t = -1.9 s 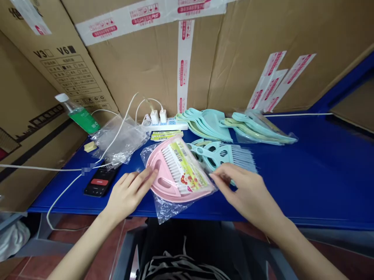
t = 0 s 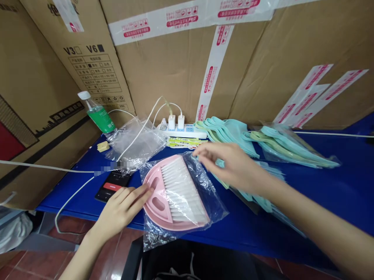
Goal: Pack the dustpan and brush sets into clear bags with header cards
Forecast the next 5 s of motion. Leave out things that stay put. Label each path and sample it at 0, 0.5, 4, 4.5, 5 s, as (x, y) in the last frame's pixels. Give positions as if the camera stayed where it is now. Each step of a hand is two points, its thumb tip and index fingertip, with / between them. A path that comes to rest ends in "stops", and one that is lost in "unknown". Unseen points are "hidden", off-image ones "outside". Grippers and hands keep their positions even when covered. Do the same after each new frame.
pink dustpan: (172, 197) (197, 197) outside (360, 194) (341, 173)
pink brush with white bristles: (173, 191) (196, 191) outside (365, 196) (354, 202)
clear plastic bag: (182, 198) (206, 206) (167, 141) stops
left hand: (138, 200)/(154, 190) (161, 189)/(173, 181) (310, 190)/(305, 181) (304, 179)/(330, 172) (277, 174)/(316, 164)
right hand: (199, 156)/(191, 160) (217, 193)/(203, 177) unknown

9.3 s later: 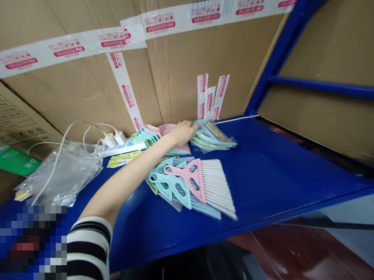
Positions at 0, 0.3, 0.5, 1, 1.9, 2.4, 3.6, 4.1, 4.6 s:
light blue dustpan: (210, 135) (210, 135) (186, 157) (123, 207) (110, 217) (98, 233) (98, 230) (120, 221) (147, 194)
light blue brush: (210, 133) (209, 133) (184, 155) (121, 204) (109, 215) (96, 231) (97, 226) (119, 216) (146, 188)
clear plastic bag: (214, 135) (216, 136) (191, 159) (124, 216) (111, 225) (99, 242) (100, 237) (119, 229) (103, 209)
yellow-green header card: (217, 132) (220, 132) (200, 152) (142, 195) (134, 207) (138, 208) (125, 162) stops
left hand: (192, 134)/(196, 127) (181, 138)/(194, 129) (148, 165)/(169, 152) (77, 228)/(102, 205) (55, 247)/(86, 223) (34, 271)/(63, 243) (48, 251)/(72, 230) (72, 266)/(96, 228) (71, 219)/(95, 198)

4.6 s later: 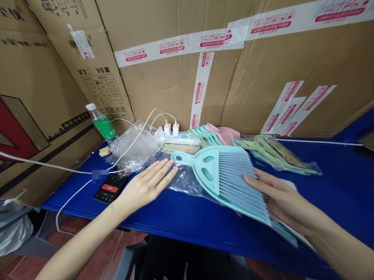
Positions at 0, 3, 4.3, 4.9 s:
light blue dustpan: (225, 183) (190, 222) (196, 220) (214, 209)
light blue brush: (223, 177) (190, 206) (192, 201) (206, 192)
clear plastic bag: (184, 180) (133, 151) hidden (128, 147)
left hand: (160, 178)/(176, 169) (151, 152)/(146, 149) unknown
right hand: (236, 180)/(225, 167) (208, 224)/(196, 198) (220, 229)/(205, 202) (266, 225)/(258, 188)

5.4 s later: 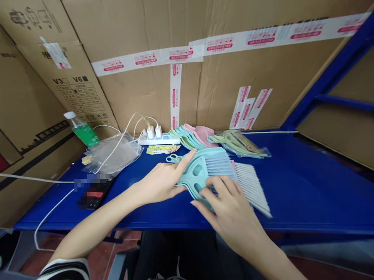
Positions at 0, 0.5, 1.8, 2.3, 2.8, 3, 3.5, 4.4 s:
light blue dustpan: (206, 173) (250, 170) (190, 129) (201, 132) (211, 136) (207, 136) stops
light blue brush: (207, 172) (248, 173) (262, 188) stops
light green dustpan: (238, 143) (238, 143) (233, 137) (244, 129) (238, 134) (236, 137) (238, 138) (197, 153)
green brush with grey bristles: (238, 142) (238, 142) (234, 136) (245, 128) (238, 133) (236, 136) (238, 136) (196, 151)
clear plastic bag: (244, 144) (244, 144) (238, 138) (246, 131) (242, 133) (241, 136) (242, 139) (198, 161)
yellow-green header card: (247, 142) (247, 142) (243, 134) (243, 134) (244, 133) (244, 133) (246, 136) (207, 152)
bagged blue dustpan set: hidden hidden (238, 146) (240, 133) (235, 138) (238, 145) stops
left hand: (184, 184)/(196, 149) (221, 176)/(228, 153) (180, 129)/(179, 121) (190, 130)/(190, 121) (202, 130)/(202, 129) (199, 129)/(199, 131) (222, 134)/(222, 129) (176, 158)/(180, 146)
right hand: (195, 193)/(199, 197) (235, 182)/(244, 195) (236, 150)/(229, 140) (248, 142)/(243, 133) (243, 144)/(237, 136) (238, 148)/(230, 140) (249, 142)/(245, 141) (215, 151)/(215, 153)

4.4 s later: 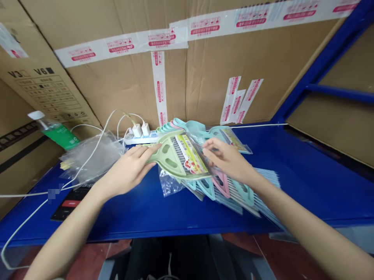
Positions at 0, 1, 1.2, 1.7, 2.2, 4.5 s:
light green dustpan: (178, 156) (113, 210) (113, 216) (110, 214) (118, 207) hidden
green brush with grey bristles: (177, 154) (110, 208) (110, 214) (109, 211) (117, 205) hidden
clear plastic bag: (181, 163) (115, 218) (111, 224) (113, 217) (121, 211) (94, 160)
yellow-green header card: (190, 154) (135, 201) (138, 204) (144, 146) (150, 149) (150, 149)
left hand: (155, 163)/(162, 147) (79, 228)/(83, 200) (80, 232)/(83, 204) (75, 239)/(76, 212) (88, 226)/(92, 201) (81, 177)/(98, 167)
right hand: (200, 151)/(201, 153) (138, 195)/(131, 196) (138, 206)/(127, 194) (147, 146)/(135, 144) (140, 179)/(142, 183) unknown

